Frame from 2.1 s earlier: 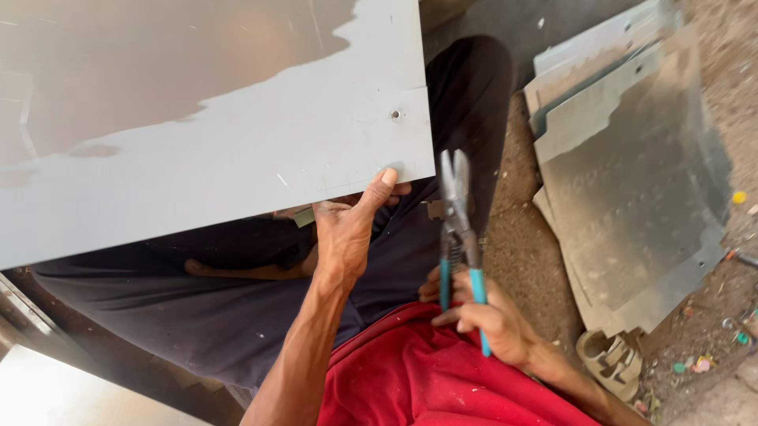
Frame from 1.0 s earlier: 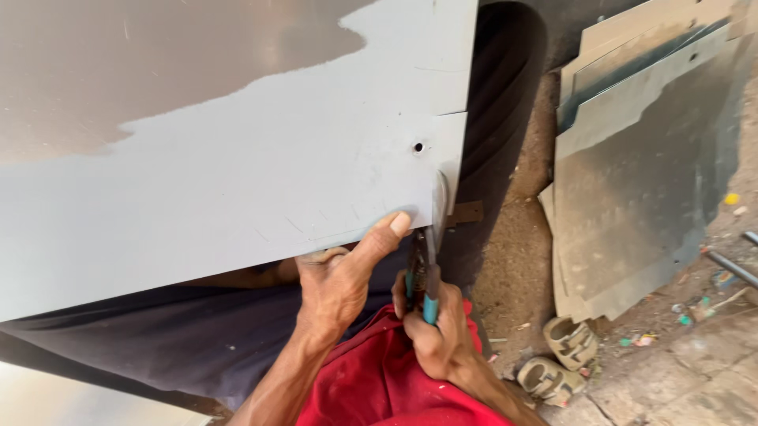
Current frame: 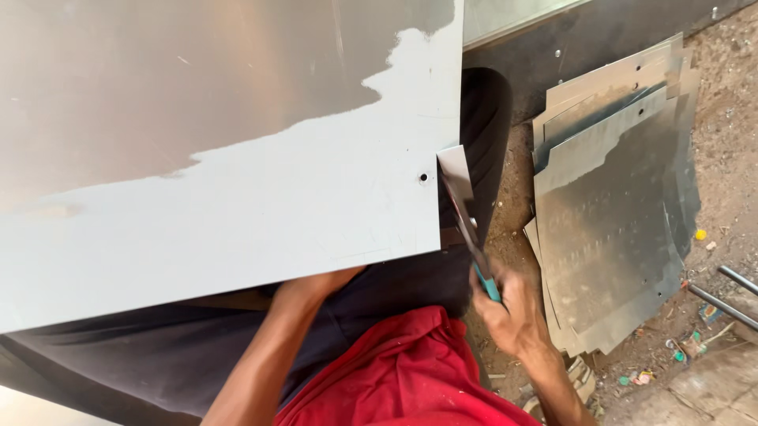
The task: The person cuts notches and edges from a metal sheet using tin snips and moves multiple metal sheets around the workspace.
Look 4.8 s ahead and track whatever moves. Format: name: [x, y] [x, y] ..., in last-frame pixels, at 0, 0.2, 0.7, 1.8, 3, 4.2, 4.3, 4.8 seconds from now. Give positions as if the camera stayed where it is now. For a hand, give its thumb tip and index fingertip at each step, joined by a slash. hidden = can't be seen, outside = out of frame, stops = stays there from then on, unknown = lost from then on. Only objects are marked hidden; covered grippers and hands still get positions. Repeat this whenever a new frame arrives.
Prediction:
large grey metal sheet: [231, 142] [235, 125] [243, 114] [393, 118] [192, 261] [152, 208] [218, 168] [261, 169]
teal-handled tin snips: [469, 234] [472, 266] [508, 254] [525, 269] [409, 289] [472, 260] [460, 257] [458, 266]
narrow metal strip: hidden hidden hidden hidden hidden [342, 292] [399, 255] [450, 240]
rectangular metal offcut: [456, 170] [479, 151] hidden hidden hidden hidden hidden hidden
left hand: [438, 237]/[418, 211] [489, 192]/[461, 167] [434, 262]/[415, 208] [528, 230]/[526, 217] [284, 354]/[252, 320] [326, 264]/[330, 256] [388, 233]/[388, 224] [432, 220]/[427, 209]
right hand: [478, 298]/[480, 301] [468, 320]/[472, 324] [494, 313]/[483, 309] [487, 337]/[477, 332] [467, 327]/[442, 309] [490, 337]/[470, 321] [470, 345]/[450, 320] [457, 336]/[446, 327]

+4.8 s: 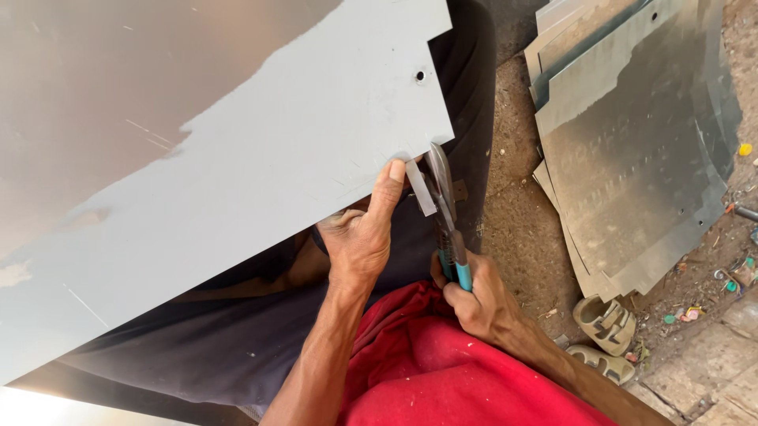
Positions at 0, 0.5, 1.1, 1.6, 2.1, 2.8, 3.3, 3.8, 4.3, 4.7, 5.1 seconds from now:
large grey metal sheet: [201, 142] [169, 159] [176, 159] [172, 163] [214, 138] [222, 134] [230, 126] [234, 117] [162, 117] [143, 139] [140, 136]
teal-handled tin snips: [448, 219] [479, 233] [463, 230] [468, 221] [454, 230] [490, 215] [499, 200] [440, 213] [453, 215] [465, 221] [465, 213]
narrow metal strip: [420, 188] [397, 221] [376, 230] hidden hidden hidden [393, 229] hidden hidden hidden hidden
left hand: [397, 170]/[391, 159] [381, 215]/[367, 189] [368, 197]/[375, 188] [363, 200]/[368, 187] [414, 166]/[409, 156] [401, 172]/[400, 157] [407, 173]/[401, 163] [424, 151]/[411, 135] [431, 134]/[422, 118] [476, 133]/[455, 115] [432, 117]/[436, 105]
right hand: [455, 291]/[444, 284] [510, 306]/[481, 279] [508, 300]/[490, 281] [501, 277]/[502, 275] [448, 322]/[436, 297] [531, 266]/[522, 244] [538, 253]/[539, 244] [421, 289]/[420, 277] [466, 285]/[462, 274] [465, 279]/[461, 275] [467, 278]/[462, 276]

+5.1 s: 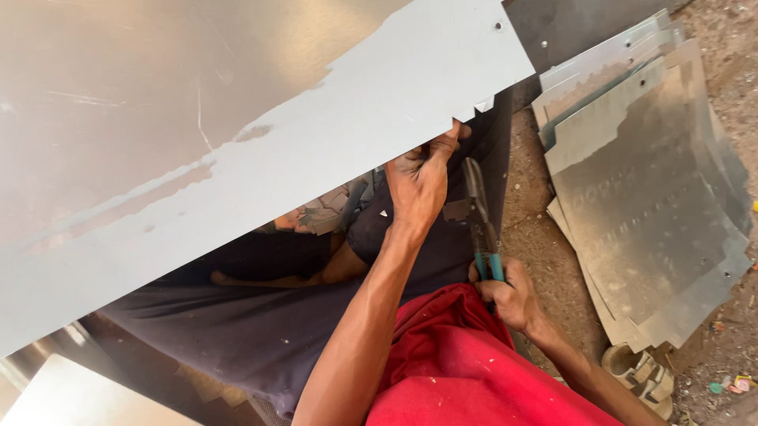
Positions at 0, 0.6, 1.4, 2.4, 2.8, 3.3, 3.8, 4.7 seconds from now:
large grey metal sheet: [225, 124] [220, 124] [179, 151] [179, 151] [179, 151] [179, 151] [179, 151] [188, 203]
teal-handled tin snips: [481, 225] [480, 229] [485, 221] [461, 224] [455, 224] [458, 218] [456, 216] [430, 222]
narrow metal strip: hidden hidden [404, 219] [404, 219] [404, 219] [399, 213] [395, 207] hidden
left hand: [455, 129]/[459, 119] [483, 136]/[454, 116] [421, 163]/[419, 147] [324, 162]/[332, 133] [341, 162]/[328, 154] [391, 211]/[398, 193] [383, 221]/[382, 209] [291, 221]/[308, 207]
right hand: [484, 287]/[478, 286] [482, 286]/[475, 283] [486, 282]/[477, 280] [475, 287]/[466, 281] [471, 284]/[462, 276] [474, 281]/[463, 275] [473, 277]/[460, 274] [471, 279]/[454, 260]

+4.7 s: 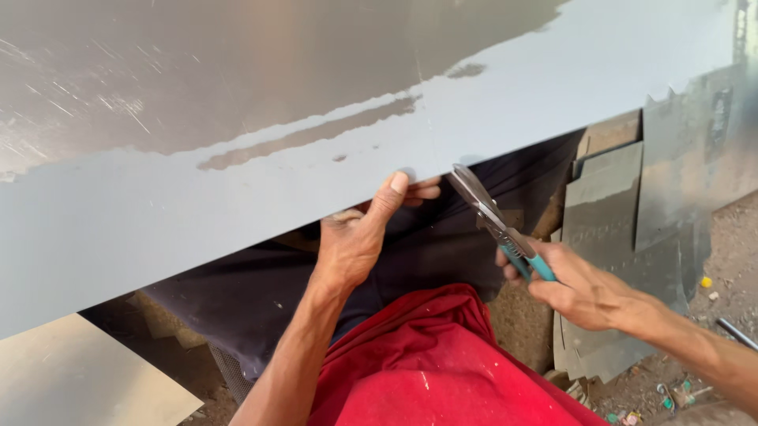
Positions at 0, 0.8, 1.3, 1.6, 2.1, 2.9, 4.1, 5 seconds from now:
large grey metal sheet: [308, 112] [285, 99] [310, 88] [283, 107] [298, 117] [187, 204] [255, 205] [226, 180]
teal-handled tin snips: [497, 227] [488, 216] [497, 212] [518, 226] [524, 237] [416, 288] [458, 266] [478, 309]
left hand: [403, 177]/[419, 169] [451, 155]/[453, 145] [474, 147]/[470, 138] [520, 137]/[506, 138] [381, 250]/[354, 204] [311, 227]/[317, 208] [419, 220]/[420, 207] [414, 192]/[391, 181]
right hand: [526, 295]/[504, 271] [466, 308]/[451, 275] [485, 276]/[486, 279] [507, 293]/[501, 286] [504, 291]/[493, 279] [476, 313]/[441, 288] [476, 342]/[457, 318] [518, 347]/[527, 336]

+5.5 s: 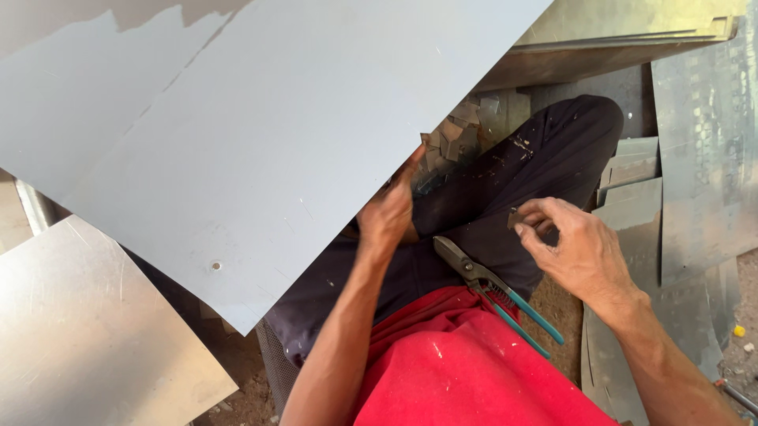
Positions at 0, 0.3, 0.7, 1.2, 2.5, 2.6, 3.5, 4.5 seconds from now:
large grey metal sheet: [249, 124] [246, 113] [322, 67] [338, 33] [346, 23] [360, 30] [493, 30] [493, 30]
teal-handled tin snips: [483, 280] [483, 280] [483, 280] [483, 280] [483, 280] [483, 280] [609, 299] [606, 319]
small brown metal template: [518, 218] [525, 220] [539, 180] [484, 198] [492, 218] stops
left hand: [426, 151]/[416, 141] [329, 228]/[300, 215] [384, 197]/[368, 223] [441, 171]/[441, 184] [428, 180]/[417, 180] [387, 144]/[383, 154] [575, 274]/[558, 305] [560, 211]/[557, 216]
right hand: [521, 231]/[523, 216] [518, 233]/[530, 209] [531, 189]/[541, 172] [506, 198]/[492, 191] [498, 235]/[502, 219] [511, 294]/[516, 259] [595, 325]/[585, 323] [544, 345]/[543, 332]

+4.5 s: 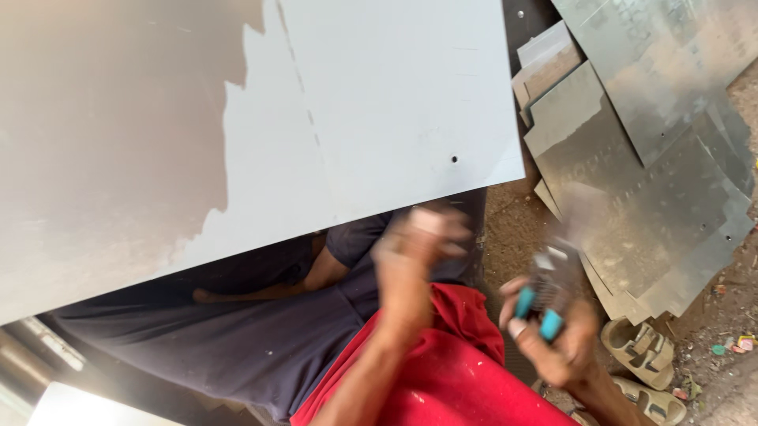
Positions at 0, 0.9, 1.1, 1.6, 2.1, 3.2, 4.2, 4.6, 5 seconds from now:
large grey metal sheet: [249, 124] [286, 140] [281, 137] [288, 148] [200, 205] [145, 284] [129, 267] [141, 252] [118, 261]
teal-handled tin snips: [554, 278] [480, 254] [484, 262] [477, 238] [460, 282] [330, 330] [294, 335] [389, 323] [359, 305]
rectangular metal offcut: hidden hidden hidden hidden hidden hidden [245, 346] [208, 355] hidden
left hand: [431, 218]/[446, 211] [425, 189]/[431, 186] [428, 188]/[430, 184] [431, 193]/[432, 189] [347, 242]/[340, 224] [245, 357]/[252, 351] [267, 368]/[273, 365] [210, 356]/[200, 340] [180, 376]/[204, 361]
right hand: [517, 323]/[510, 311] [492, 320]/[472, 298] [500, 325]/[472, 297] [492, 307]/[483, 297] [484, 315]/[484, 308] [390, 355]/[383, 336] [349, 344]/[354, 329] [440, 337]/[433, 330] [408, 301]/[398, 297]

